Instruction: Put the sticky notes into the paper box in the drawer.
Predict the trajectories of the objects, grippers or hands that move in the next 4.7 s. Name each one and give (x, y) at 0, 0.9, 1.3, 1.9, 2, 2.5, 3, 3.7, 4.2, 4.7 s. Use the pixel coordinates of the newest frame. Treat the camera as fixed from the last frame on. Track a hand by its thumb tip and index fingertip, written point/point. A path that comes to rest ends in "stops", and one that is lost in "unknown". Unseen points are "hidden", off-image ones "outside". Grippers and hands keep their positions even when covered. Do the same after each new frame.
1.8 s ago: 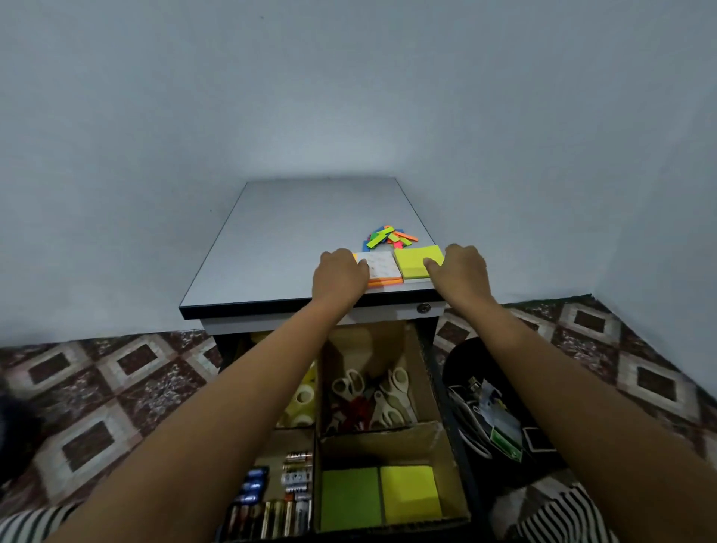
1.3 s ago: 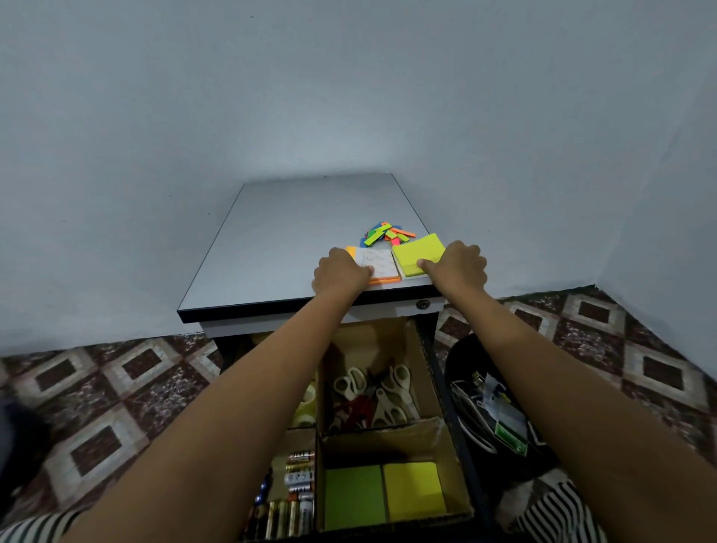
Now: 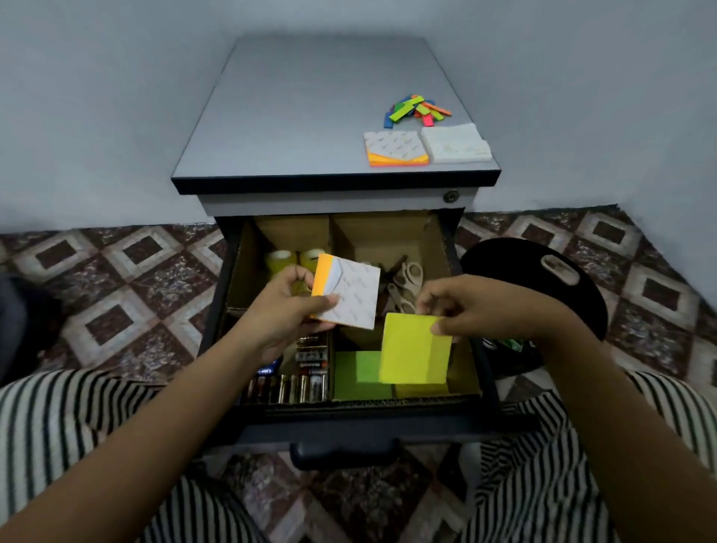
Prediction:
yellow sticky note pad: (416, 348) (413, 378) stops
pink and orange sticky note pad: (346, 291) (345, 292) (350, 294) (389, 348) (390, 348) (380, 325) (358, 373) (354, 379) (361, 379) (361, 379)
left hand: (336, 297)/(318, 287) (341, 295)/(320, 283) (346, 299)/(327, 287) (370, 348)/(381, 339) (368, 345)/(380, 337) (334, 309)/(343, 287) (333, 312)/(334, 309) (334, 308)/(337, 308) (337, 291)/(340, 285) (402, 160)/(408, 133)
right hand: (426, 328)/(416, 321) (428, 351)/(419, 360) (404, 334)/(402, 341) (391, 313)/(385, 342) (390, 332)/(385, 348) (405, 314)/(391, 305) (362, 352)/(346, 348) (365, 357)/(358, 359) (396, 256)/(396, 256) (443, 171)/(451, 138)

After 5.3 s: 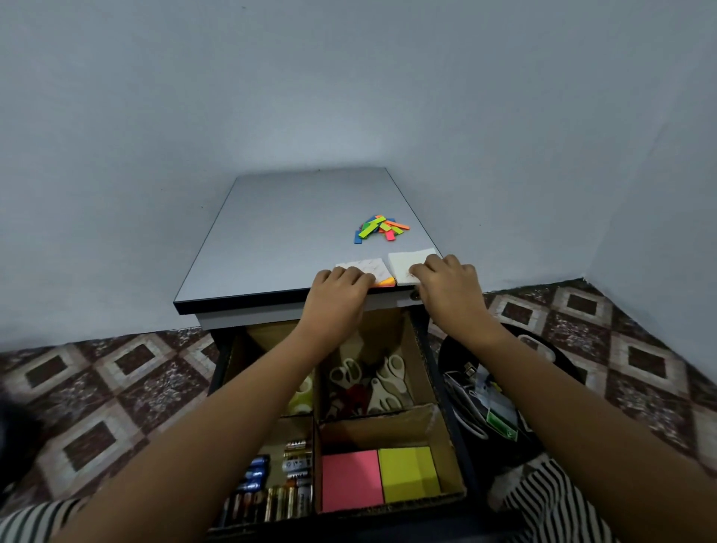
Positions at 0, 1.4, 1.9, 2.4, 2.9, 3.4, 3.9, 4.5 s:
pink and orange sticky note pad: (367, 272) (358, 433) (357, 438) (359, 446) (366, 471) (355, 480) (374, 473) (377, 475)
white sticky note pad: (412, 265) (406, 470) (400, 476) (386, 479) (386, 479) (386, 479) (386, 479) hidden
left hand: (356, 300)/(365, 281) (350, 416)/(357, 410) (353, 424)/(359, 415) (350, 423)/(358, 413) (345, 425)/(355, 414) (340, 417)/(348, 406) stops
right hand: (430, 298)/(421, 283) (409, 446)/(402, 451) (403, 444)/(401, 449) (378, 433)/(383, 435) (383, 454)/(383, 447) (373, 463)/(375, 460) (391, 456)/(391, 457) (389, 439)/(389, 440)

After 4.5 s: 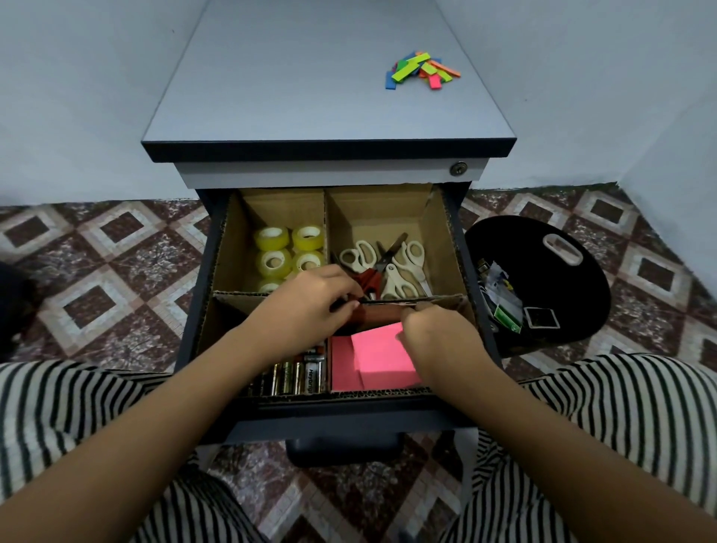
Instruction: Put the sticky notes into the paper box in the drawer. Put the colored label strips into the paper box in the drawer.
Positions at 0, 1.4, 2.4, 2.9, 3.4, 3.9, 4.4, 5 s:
pink and orange sticky note pad: (385, 357) (414, 364) (421, 350) stops
pink label strip: (435, 82) (435, 82) (435, 82) (435, 82) (435, 80) (438, 94) (441, 110) (453, 111)
blue label strip: (390, 82) (390, 82) (390, 82) (390, 82) (388, 78) (392, 90) (383, 119) (368, 190)
yellow label strip: (407, 69) (407, 69) (407, 69) (407, 69) (402, 75) (402, 88) (384, 113) (397, 107)
green label strip: hidden hidden hidden hidden hidden (392, 88) (380, 121) (385, 108)
left hand: (357, 302)/(363, 291) (346, 303)/(339, 258) (370, 134)/(372, 114) (387, 91)/(386, 79) (392, 88)/(383, 94) (406, 106)/(390, 114) (379, 146)/(375, 145) (381, 84)/(377, 88)
right hand: (408, 327)/(406, 328) (407, 353)/(379, 348) (436, 99)/(434, 85) (439, 90)/(439, 77) (439, 87)/(436, 97) (430, 96)/(429, 102) (437, 145)/(427, 118) (472, 99)/(460, 95)

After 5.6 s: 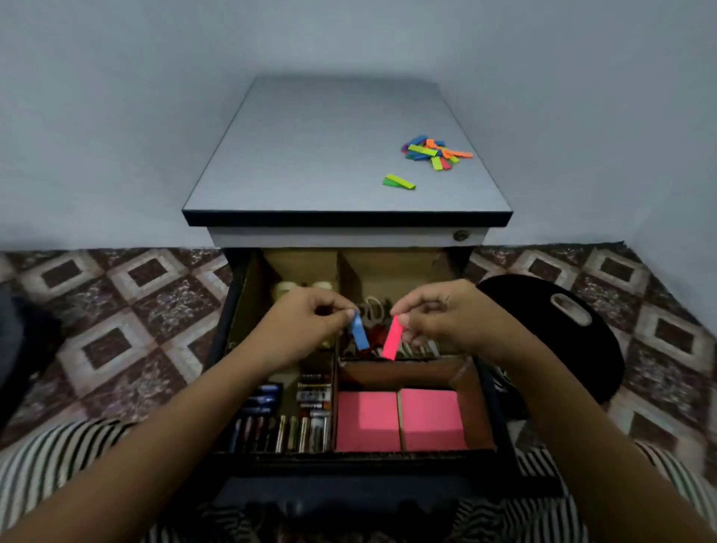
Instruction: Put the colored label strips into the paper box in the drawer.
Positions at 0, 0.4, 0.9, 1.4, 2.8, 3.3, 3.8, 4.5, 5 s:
pink label strip: (393, 338) (362, 417) (341, 435) (339, 440) stops
blue label strip: (358, 331) (347, 370) (344, 366) (345, 366) (355, 432) (354, 444) (352, 447) (351, 437) (351, 437)
left hand: (352, 311)/(362, 318) (343, 351)/(351, 351) (338, 348)/(346, 345) (339, 347)/(347, 344) (327, 348)/(322, 333) (326, 350)/(324, 348) (324, 350)/(323, 352) (331, 340)/(331, 334) (389, 199)/(395, 183)
right hand: (400, 320)/(393, 318) (367, 417)/(362, 423) (350, 419)/(351, 426) (351, 414)/(360, 435) (360, 412)/(351, 415) (352, 426)/(351, 424) (351, 423)/(357, 422) (357, 349)/(366, 360) (426, 189)/(418, 176)

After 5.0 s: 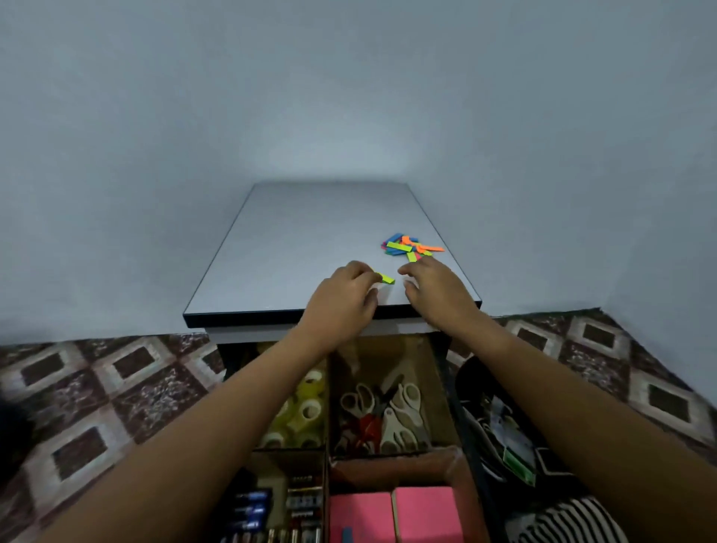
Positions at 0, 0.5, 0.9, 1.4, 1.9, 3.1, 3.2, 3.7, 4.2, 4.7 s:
yellow label strip: (387, 279) (381, 276) (383, 277) (387, 302) (367, 478) outside (358, 542) (355, 539) (354, 535) outside
green label strip: (378, 285) (384, 287) (389, 289) (363, 329) (331, 427) (336, 432) stops
left hand: (373, 290)/(378, 274) (378, 286)/(373, 286) (381, 305)/(374, 295) (346, 332)/(346, 328) (315, 420)/(321, 420) (320, 424)/(327, 420) stops
right hand: (405, 278)/(398, 266) (387, 276)/(391, 274) (401, 273)/(401, 279) (403, 305)/(398, 306) (380, 458)/(369, 468) (355, 522)/(344, 514) (354, 533)/(346, 514) outside/(352, 525) outside/(339, 513) (340, 532)/(342, 513)

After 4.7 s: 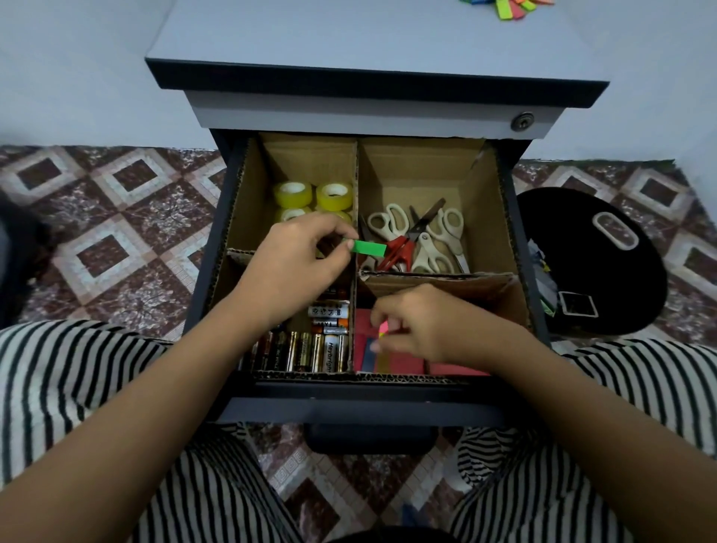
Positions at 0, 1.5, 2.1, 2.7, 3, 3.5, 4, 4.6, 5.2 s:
yellow label strip: (382, 360) (382, 360) (382, 360) (382, 360) (382, 343) (383, 340) (384, 356) stops
green label strip: (369, 249) (403, 354) (396, 352) (396, 364) (396, 362) (397, 358) stops
left hand: (352, 237)/(359, 234) (338, 255)/(340, 247) (338, 256)/(340, 250) (337, 260)/(341, 252) (341, 258)/(343, 253) (341, 258)/(345, 254) (338, 258)/(342, 251) (337, 257)/(342, 250) (376, 224)/(382, 213)
right hand: (367, 342)/(368, 326) (403, 328)/(402, 338) (388, 343)/(386, 325) (378, 345)/(373, 327) (361, 344)/(367, 322) (365, 346)/(366, 324) (393, 343)/(378, 321) (384, 351)/(379, 326) (424, 227)/(428, 229)

